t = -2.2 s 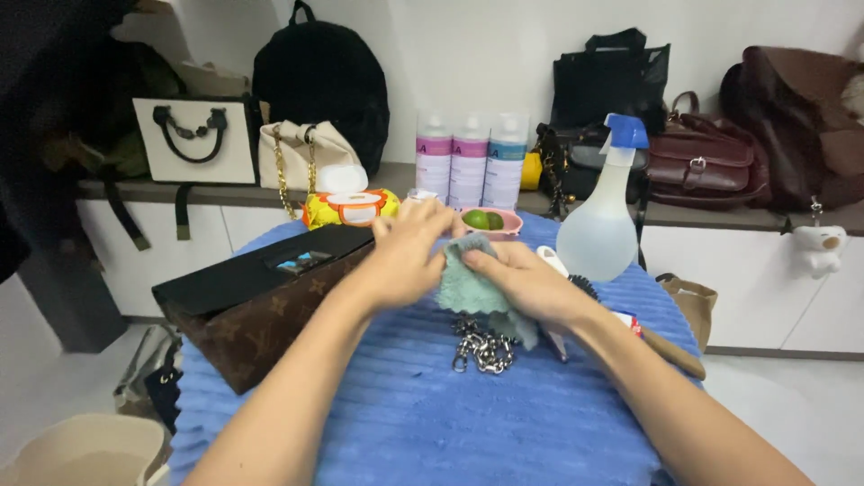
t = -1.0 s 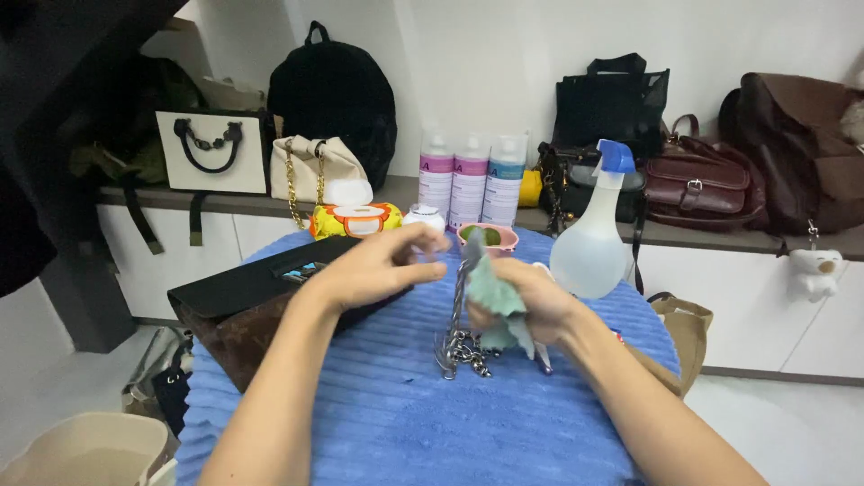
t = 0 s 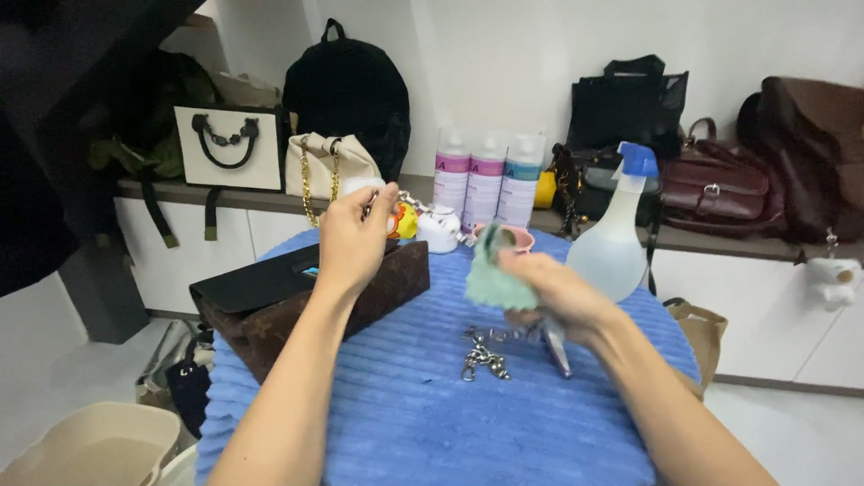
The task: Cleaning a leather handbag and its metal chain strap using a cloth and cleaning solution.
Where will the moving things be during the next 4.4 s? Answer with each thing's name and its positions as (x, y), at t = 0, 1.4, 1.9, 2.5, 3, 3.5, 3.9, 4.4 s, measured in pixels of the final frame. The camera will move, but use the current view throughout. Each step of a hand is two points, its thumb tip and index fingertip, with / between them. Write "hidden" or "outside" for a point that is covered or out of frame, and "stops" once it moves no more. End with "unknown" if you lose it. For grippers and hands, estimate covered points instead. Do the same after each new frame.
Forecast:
grey-green polishing cloth: (497, 277) (527, 264) (557, 257) (491, 329) (527, 320) (543, 325) (542, 350) (533, 331)
silver chain strap: (475, 290) (479, 328) (475, 325) (463, 317) (462, 243) (460, 280) (464, 284) (487, 256)
left hand: (392, 191)/(401, 216) (508, 249)/(509, 231) (478, 249)/(493, 259) (471, 243)/(483, 232) (419, 218)/(402, 209) (447, 265)/(439, 234) (476, 253)/(444, 251) (480, 263)/(481, 260)
right hand: (492, 250)/(488, 291) (523, 237)/(495, 258) (552, 225)/(515, 241) (488, 264)/(488, 291) (535, 224)/(527, 276) (498, 294)/(492, 293) (468, 303)/(454, 290) (499, 275)/(480, 257)

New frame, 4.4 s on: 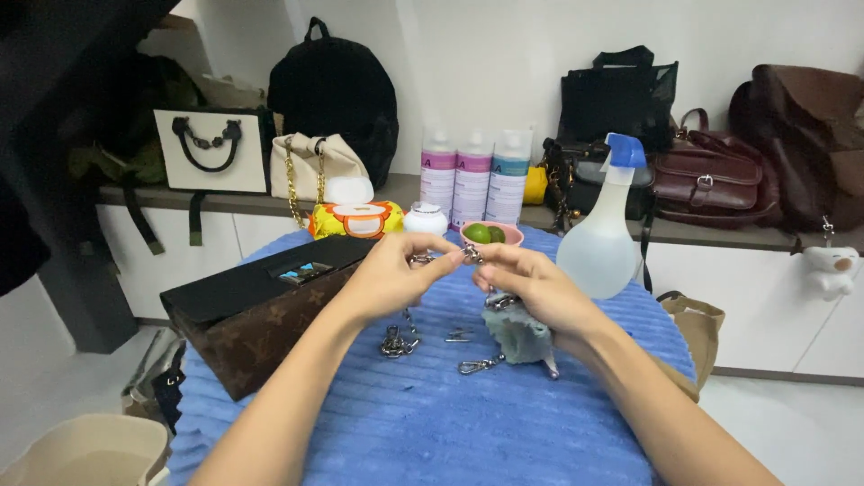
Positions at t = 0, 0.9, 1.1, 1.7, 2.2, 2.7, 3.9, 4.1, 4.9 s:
silver chain strap: (468, 254) (461, 267) (464, 267) (461, 260) (464, 258) (468, 267) (442, 260) (402, 249) (442, 339)
left hand: (460, 261)/(462, 258) (455, 267)/(466, 259) (460, 267)/(469, 262) (456, 261)/(465, 253) (449, 249)/(452, 272) (463, 253)/(463, 273) (407, 229)/(407, 267) (275, 196)/(292, 220) (475, 300)/(467, 314)
right hand: (482, 273)/(462, 255) (472, 272)/(453, 261) (475, 280)/(462, 261) (478, 268)/(463, 253) (484, 267)/(464, 261) (484, 268)/(459, 270) (479, 235)/(473, 272) (501, 234)/(489, 256) (499, 232)/(491, 252)

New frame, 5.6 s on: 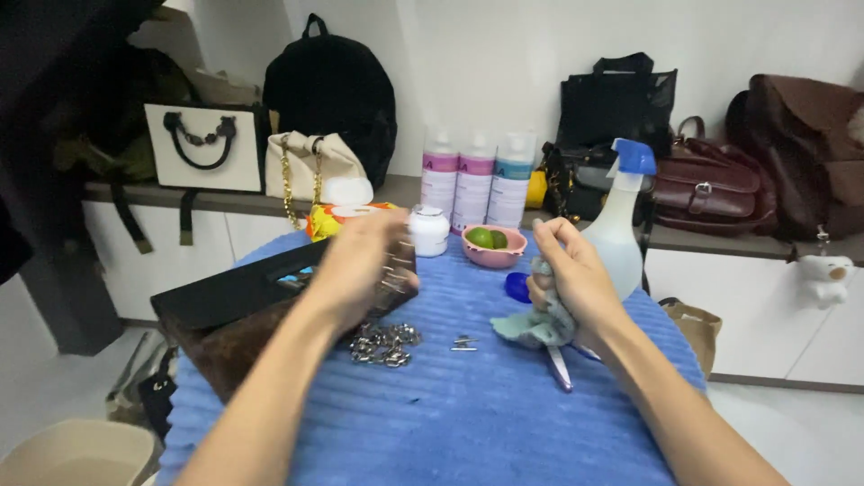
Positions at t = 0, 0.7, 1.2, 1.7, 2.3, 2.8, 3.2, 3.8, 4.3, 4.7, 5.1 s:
grey-green polishing cloth: (540, 317) (520, 301) (514, 286) (527, 258) (473, 297) (517, 298) (506, 287) (505, 319) (505, 287) (528, 242) (529, 242)
silver chain strap: (385, 337) hidden hidden (407, 348) stops
long metal pin: (464, 348) (464, 348) (471, 342) hidden hidden hidden hidden hidden hidden hidden (448, 320)
short metal pin: (463, 339) (463, 339) (463, 339) (463, 339) (463, 339) (463, 339) (463, 339) (463, 339) (463, 339) (463, 339) (481, 283)
left hand: (409, 208)/(418, 229) (438, 317)/(447, 301) (467, 339)/(457, 338) (475, 309)/(476, 313) (471, 270)/(484, 257) (468, 264)/(481, 267) (483, 278)/(492, 280) (482, 277)/(482, 267) (445, 261)/(445, 266) (472, 327)/(469, 317) (465, 281)/(464, 280)
right hand: (536, 224)/(536, 244) (517, 280)/(511, 251) (554, 221)/(545, 233) (561, 214)/(549, 218) (488, 270)/(475, 265) (508, 255)/(499, 266) (488, 269)/(480, 261) (483, 254)/(491, 295) (522, 212)/(502, 255) (578, 203)/(535, 218) (544, 247)/(530, 229)

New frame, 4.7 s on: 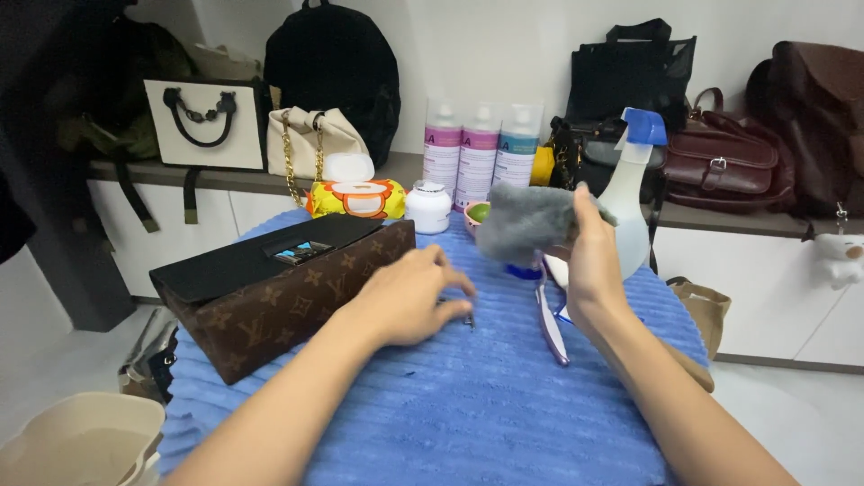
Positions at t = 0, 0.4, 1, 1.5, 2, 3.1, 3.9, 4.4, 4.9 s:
grey-green polishing cloth: (527, 223) (528, 223) (491, 270) (481, 267) (501, 282) (472, 283) (550, 238) (578, 233) (574, 235)
short metal pin: (468, 320) (473, 261) hidden hidden hidden (470, 254) hidden hidden hidden
left hand: (469, 308)/(466, 299) (460, 262)/(460, 261) (453, 229)/(476, 224) (462, 245)/(467, 215) (471, 267)/(483, 240) (459, 255)/(464, 251) (451, 300)/(452, 293) (493, 284)/(490, 280) (482, 282)/(481, 277)
right hand: (578, 182)/(534, 199) (542, 227)/(529, 210) (482, 244)/(491, 282) (477, 246)/(455, 256) (489, 245)/(480, 262) (490, 215)/(480, 216) (573, 191)/(581, 178) (576, 200)/(575, 187) (573, 207)/(570, 196)

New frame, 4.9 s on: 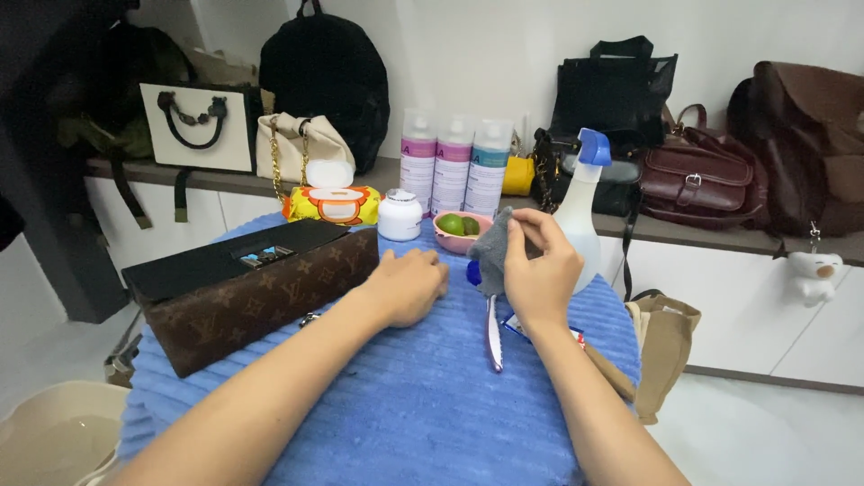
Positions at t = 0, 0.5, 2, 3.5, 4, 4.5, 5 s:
grey-green polishing cloth: (493, 252) (490, 254) (486, 256) (437, 297) stops
left hand: (438, 290)/(438, 285) (423, 278)/(423, 302) (439, 297)/(438, 305) (466, 292)/(462, 309) (446, 228)/(448, 225) (444, 235)/(448, 236) (425, 216)/(428, 215)
right hand: (515, 223)/(511, 213) (515, 228)/(510, 216) (512, 233)/(504, 222) (565, 207)/(496, 201) (565, 204)/(483, 189) (529, 214)/(472, 189) (544, 210)/(466, 190)

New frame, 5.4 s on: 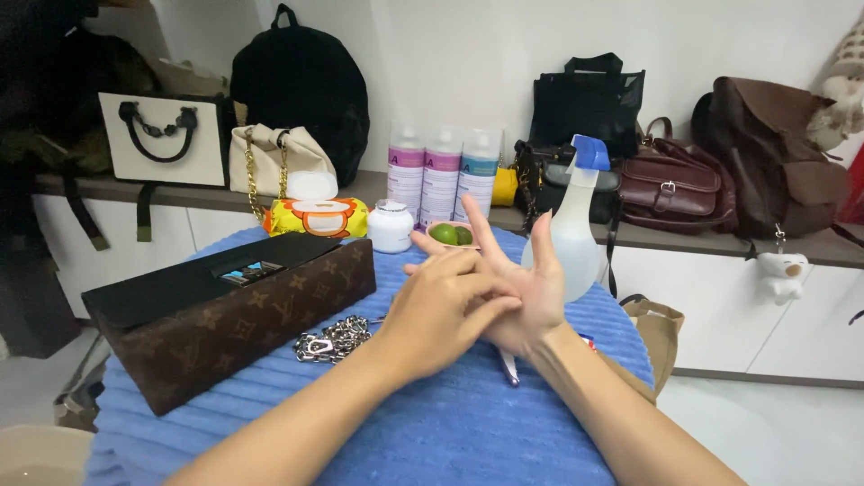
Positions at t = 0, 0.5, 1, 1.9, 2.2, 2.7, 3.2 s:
left hand: (514, 303)/(511, 295) (512, 313)/(509, 307) (511, 280)/(511, 276) (500, 316)/(501, 309) (503, 319)/(503, 312) (405, 348)/(410, 378) (325, 448)/outside
right hand: (551, 211)/(463, 194) (546, 214)/(453, 202) (530, 217)/(429, 210) (538, 211)/(447, 205) (535, 211)/(441, 204) (530, 219)/(439, 218) (523, 226)/(439, 224)

